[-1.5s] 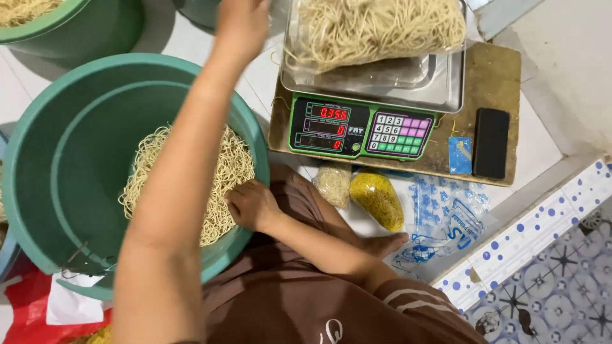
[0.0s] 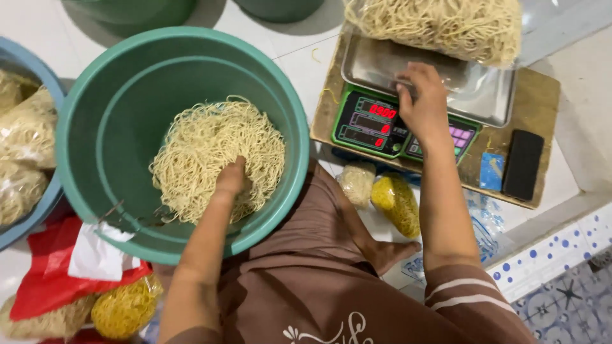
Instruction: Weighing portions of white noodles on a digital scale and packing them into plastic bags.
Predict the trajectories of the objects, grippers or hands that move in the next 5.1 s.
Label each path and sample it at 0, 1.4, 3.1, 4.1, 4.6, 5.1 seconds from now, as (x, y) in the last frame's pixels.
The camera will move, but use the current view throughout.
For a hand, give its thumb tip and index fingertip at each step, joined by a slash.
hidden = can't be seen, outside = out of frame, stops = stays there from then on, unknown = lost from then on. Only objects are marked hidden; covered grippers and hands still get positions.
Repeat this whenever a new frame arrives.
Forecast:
loose bunch of white noodles: hidden (81, 118) (42, 132) (246, 187) (310, 135) (392, 66)
left hand: (244, 182)/(244, 169) outside outside (212, 176)/(192, 134) (215, 202)/(214, 192) (212, 202)/(211, 192)
right hand: (402, 86)/(398, 77) (226, 135)/(217, 141) (212, 152)/(185, 173) (228, 178)/(229, 166) unknown

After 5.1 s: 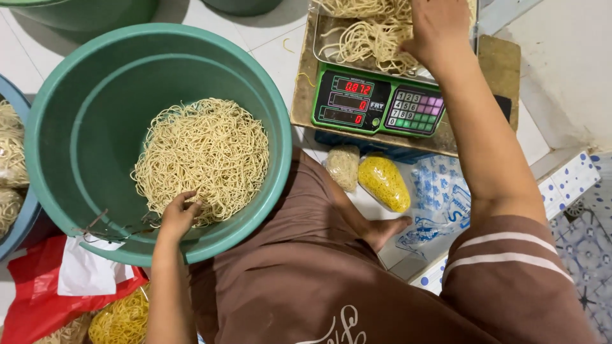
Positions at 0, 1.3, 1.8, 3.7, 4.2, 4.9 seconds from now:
left hand: (200, 202)/(197, 193) (216, 180)/(211, 160) (226, 171)/(229, 176) (218, 178)/(223, 172) (229, 196)/(225, 190) (226, 197)/(222, 193)
right hand: (404, 46)/outside (390, 38)/(379, 31) (364, 69)/(356, 63) unknown

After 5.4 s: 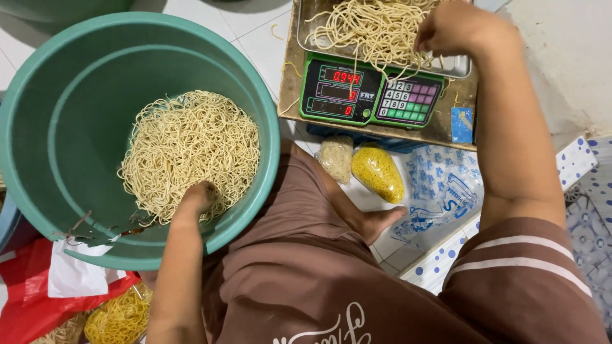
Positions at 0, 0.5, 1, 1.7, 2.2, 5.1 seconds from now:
left hand: (219, 195)/(215, 190) (218, 192)/(217, 192) (284, 129)/(275, 115) (187, 168)/(184, 156) (183, 204)/(183, 196) outside
right hand: (434, 46)/(417, 49) (409, 30)/(393, 19) (367, 41)/(360, 33) (282, 115)/(276, 109) (234, 154)/(241, 135) (87, 186)/(72, 173)

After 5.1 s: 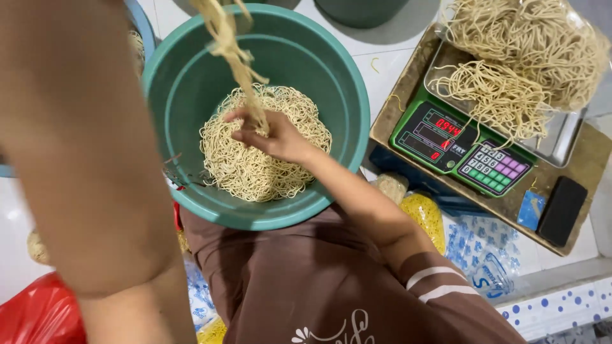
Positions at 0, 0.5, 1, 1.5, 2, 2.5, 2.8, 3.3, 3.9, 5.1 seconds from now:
small handful of white noodles: (229, 48) (224, 60) (218, 71) (325, 97) (485, 63) hidden hidden hidden hidden hidden
small handful of white noodles: hidden hidden hidden hidden hidden hidden hidden (306, 165) (295, 89) (310, 66)
right hand: (235, 139)/(229, 124) (287, 164)/(285, 153) (275, 136)/(271, 132) (339, 102)/(337, 86) (323, 173)/(316, 174) (311, 170)/(316, 172) (318, 168)/(319, 169) (320, 168)/(322, 166) (320, 150)/(318, 133) (329, 40)/(311, 40)

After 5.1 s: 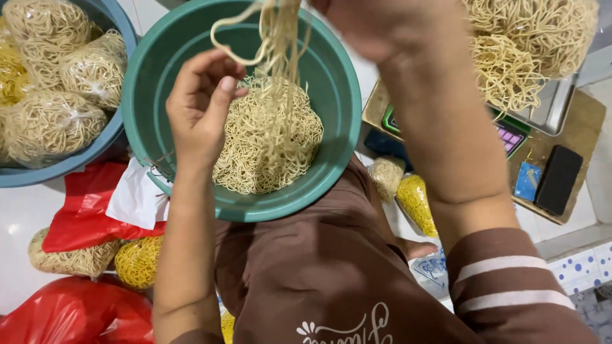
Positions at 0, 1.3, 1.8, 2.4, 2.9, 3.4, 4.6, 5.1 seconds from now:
clear plastic bag of white noodles: (535, 27) (535, 27) (535, 27) hidden hidden hidden outside (444, 43)
loose bunch of white noodles: (505, 75) (505, 75) (505, 75) (505, 75) (505, 75) (505, 75) (522, 51) (606, 50)
left hand: (232, 81)/(225, 54) (265, 161)/(260, 155) (258, 167)/(253, 163) (265, 167)/(262, 164) (256, 157)/(250, 140) (252, 157)/(250, 140) outside unknown

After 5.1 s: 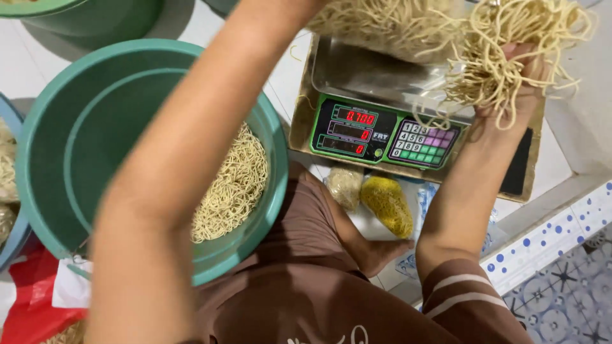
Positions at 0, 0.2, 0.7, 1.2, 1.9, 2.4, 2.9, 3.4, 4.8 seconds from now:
clear plastic bag of white noodles: (320, 94) (285, 132) (182, 240) (212, 220) (237, 203) (231, 202) (214, 217) (218, 201) (213, 228)
loose bunch of white noodles: (512, 48) (479, 52) (326, 123) (200, 239) hidden hidden hidden hidden hidden
right hand: (526, 45)/(521, 56) (494, 51)/(493, 59) (355, 110)/(354, 76) (203, 259)/(198, 221) (226, 228)/(234, 220) (227, 227)/(219, 220) (227, 227)/(161, 193) (207, 223)/(212, 218) (201, 231)/(224, 239)

